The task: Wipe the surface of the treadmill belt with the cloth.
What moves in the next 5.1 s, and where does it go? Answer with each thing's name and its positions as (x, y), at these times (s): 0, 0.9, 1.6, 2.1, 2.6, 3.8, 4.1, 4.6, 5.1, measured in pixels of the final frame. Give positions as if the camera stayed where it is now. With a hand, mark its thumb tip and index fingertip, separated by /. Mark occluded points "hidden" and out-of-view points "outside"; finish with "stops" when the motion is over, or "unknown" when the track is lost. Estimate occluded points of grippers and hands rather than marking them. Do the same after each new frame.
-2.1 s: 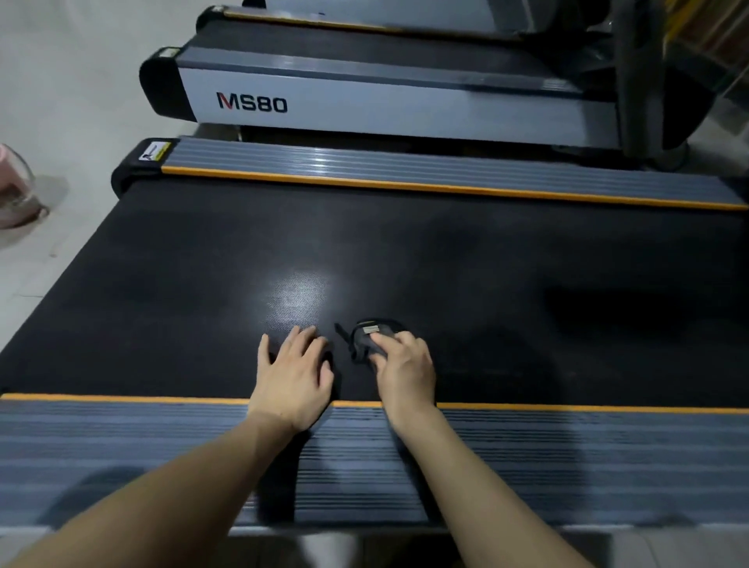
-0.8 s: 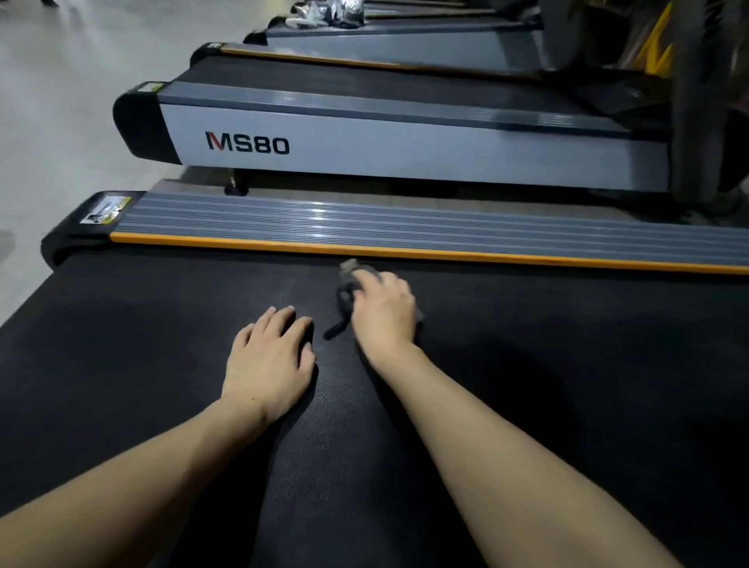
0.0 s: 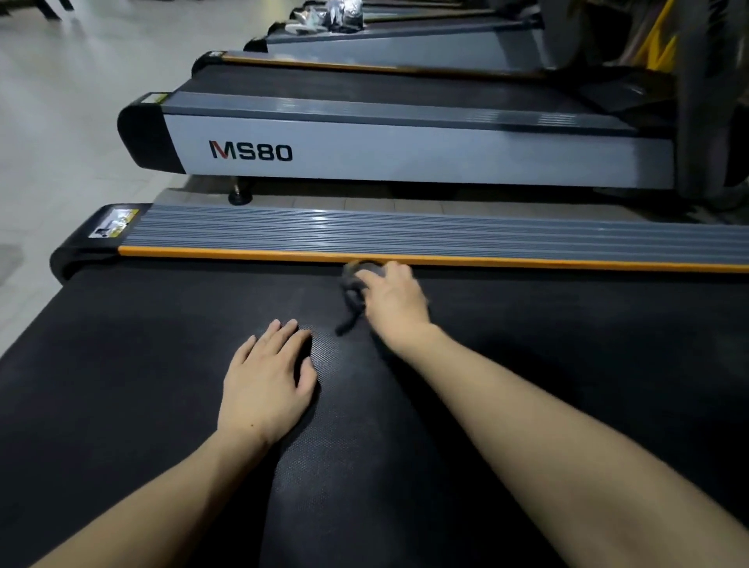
dark gray cloth with green trim: (357, 286) (489, 292) (389, 289) (382, 286) (405, 273) (376, 297) (397, 295) (407, 303) (399, 310)
right hand: (369, 291)/(365, 281) (495, 301)/(502, 277) (392, 306)/(392, 287) (379, 295)/(394, 265) (411, 278)/(421, 253) (356, 307)/(360, 303) (395, 310)/(406, 292) (426, 311)/(412, 295) (388, 338)/(400, 313)

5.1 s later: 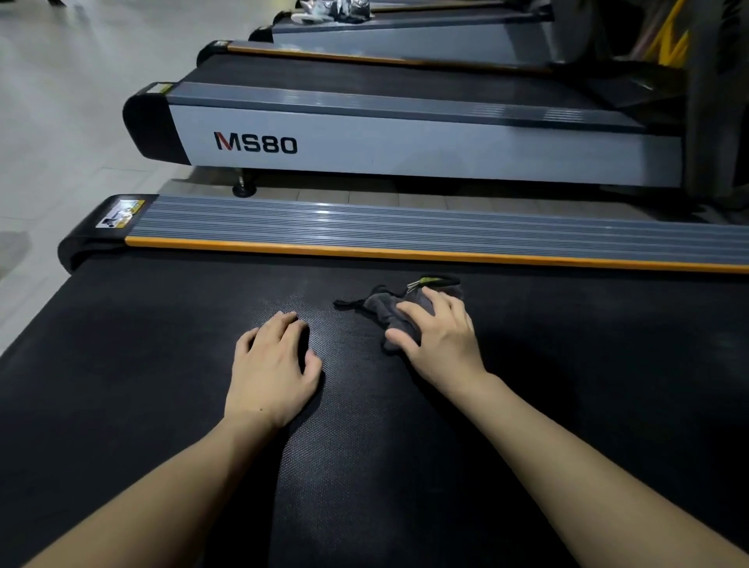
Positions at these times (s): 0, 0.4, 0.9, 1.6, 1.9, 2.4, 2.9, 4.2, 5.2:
dark gray cloth with green trim: (401, 305) (439, 295) (500, 309) (451, 311) (393, 332) (312, 346) (289, 343) (281, 404) (446, 448)
left hand: (308, 350)/(303, 331) (308, 349)/(299, 328) (305, 350)/(292, 325) (303, 350)/(296, 330) (297, 366)/(301, 342) (270, 422)/(276, 386) (295, 410)/(284, 380) (238, 463)/(228, 418) outside/(297, 452)
right hand: (391, 331)/(403, 308) (450, 308)/(452, 298) (513, 326)/(513, 315) (456, 329)/(461, 310) (414, 343)/(417, 322) (328, 365)/(324, 346) (300, 371)/(299, 347) (298, 427)/(298, 412) (467, 473)/(468, 419)

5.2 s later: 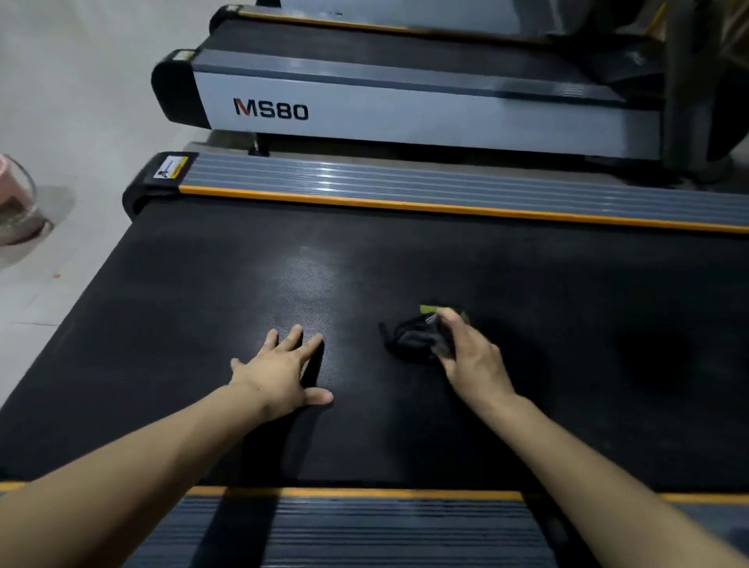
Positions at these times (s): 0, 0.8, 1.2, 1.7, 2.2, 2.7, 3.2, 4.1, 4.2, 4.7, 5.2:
dark gray cloth with green trim: (424, 333) (393, 319) (368, 376) (328, 342) (296, 279) (276, 256) (276, 237) (275, 254) (265, 302) (281, 313) (338, 359)
left hand: (333, 396)/(322, 332) (337, 398)/(324, 334) (304, 396)/(293, 335) (278, 376)/(270, 327) (238, 346)/(237, 323) (218, 349)/(223, 331) (226, 320)/(228, 307) (226, 321)/(228, 305) (214, 324)/(217, 306) (236, 386)/(239, 357) (270, 405)/(268, 375)
right hand: (437, 348)/(440, 313) (409, 322)/(400, 306) (386, 385)/(377, 362) (345, 356)/(339, 333) (313, 286)/(308, 269) (286, 257)/(285, 244) (289, 244)/(285, 229) (290, 260)/(287, 248) (283, 313)/(275, 299) (295, 321)/(291, 304) (350, 382)/(349, 361)

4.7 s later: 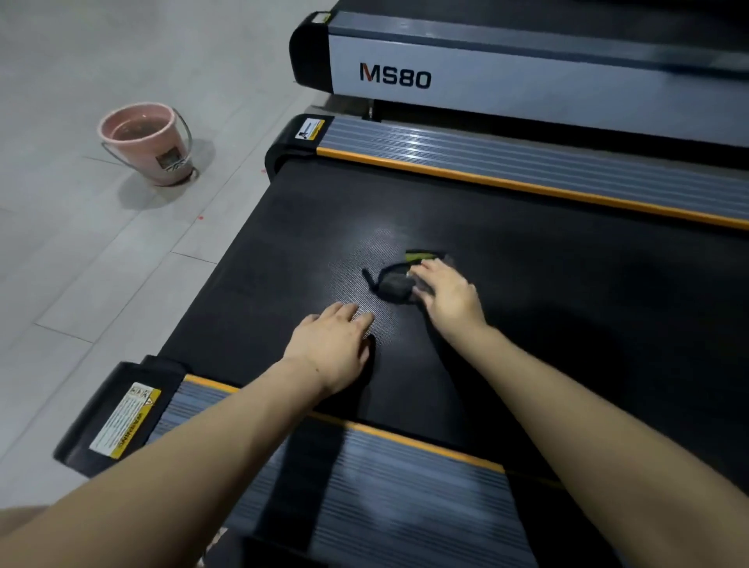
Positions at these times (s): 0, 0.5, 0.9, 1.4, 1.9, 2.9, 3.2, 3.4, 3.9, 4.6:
dark gray cloth with green trim: (405, 279) (455, 332) (572, 357) (530, 365) (502, 389) (455, 384) (532, 410) (478, 398) (492, 411) (451, 403)
left hand: (369, 337)/(369, 313) (402, 361)/(398, 334) (378, 381)/(377, 364) (375, 382)/(374, 367) (377, 383)/(376, 365) (349, 387)/(353, 370) (349, 388)/(353, 374) (348, 388)/(350, 373) (345, 385)/(345, 369) (345, 385)/(344, 371)
right hand: (417, 289)/(415, 272) (465, 357)/(466, 336) (591, 373)/(589, 349) (547, 386)/(541, 360) (523, 405)/(518, 377) (463, 397)/(453, 381) (548, 421)/(541, 400) (487, 419)/(480, 403) (514, 433)/(498, 418) (473, 420)/(460, 411)

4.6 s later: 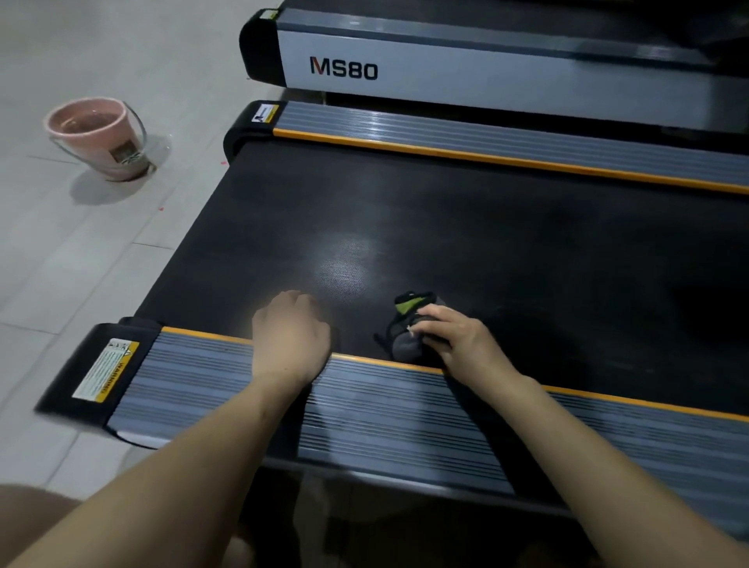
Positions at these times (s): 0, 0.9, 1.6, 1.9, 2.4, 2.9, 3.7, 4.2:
dark gray cloth with green trim: (407, 328) (303, 262) (302, 248) (313, 184) (288, 199) (279, 184) (268, 153) (243, 151)
left hand: (314, 322)/(313, 313) (257, 311)/(256, 292) (256, 264)/(257, 247) (261, 215)/(264, 201) (235, 201)/(237, 192) (229, 212)/(234, 200) (220, 207)/(226, 201) (214, 206)/(219, 204)
right hand: (427, 340)/(415, 333) (311, 265)/(309, 256) (309, 255)/(303, 247) (323, 189)/(320, 180) (294, 203)/(290, 193) (289, 189)/(286, 181) (273, 155)/(270, 148) (251, 152)/(248, 146)

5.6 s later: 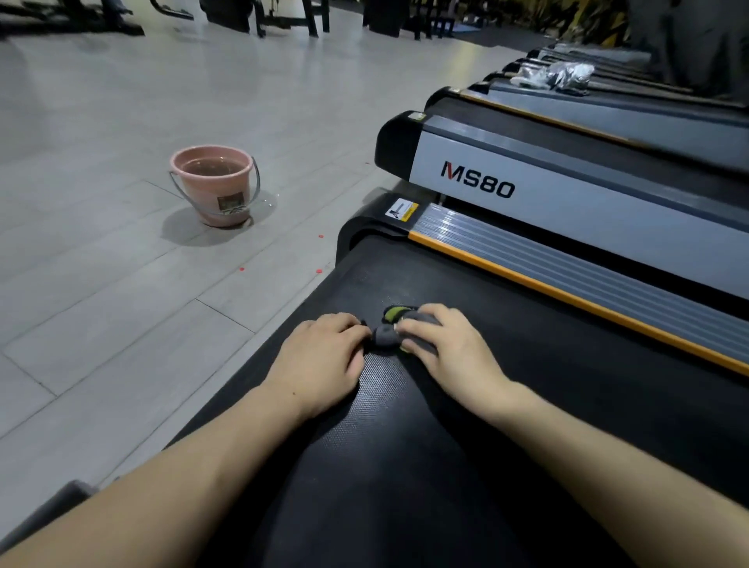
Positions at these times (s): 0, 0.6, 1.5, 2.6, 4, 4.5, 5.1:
dark gray cloth with green trim: (398, 328) (451, 342) (479, 326) (406, 350) (342, 276) (339, 289) (397, 314)
left hand: (359, 349)/(366, 339) (383, 353)/(383, 344) (372, 415)/(374, 390) (303, 397)/(308, 372) (252, 380)/(252, 355) (251, 383)/(249, 352) (305, 411)/(306, 374)
right hand: (404, 346)/(399, 333) (456, 358)/(461, 331) (484, 337)/(496, 321) (409, 359)/(420, 341) (347, 282)/(356, 271) (343, 296)/(351, 280) (401, 321)/(413, 308)

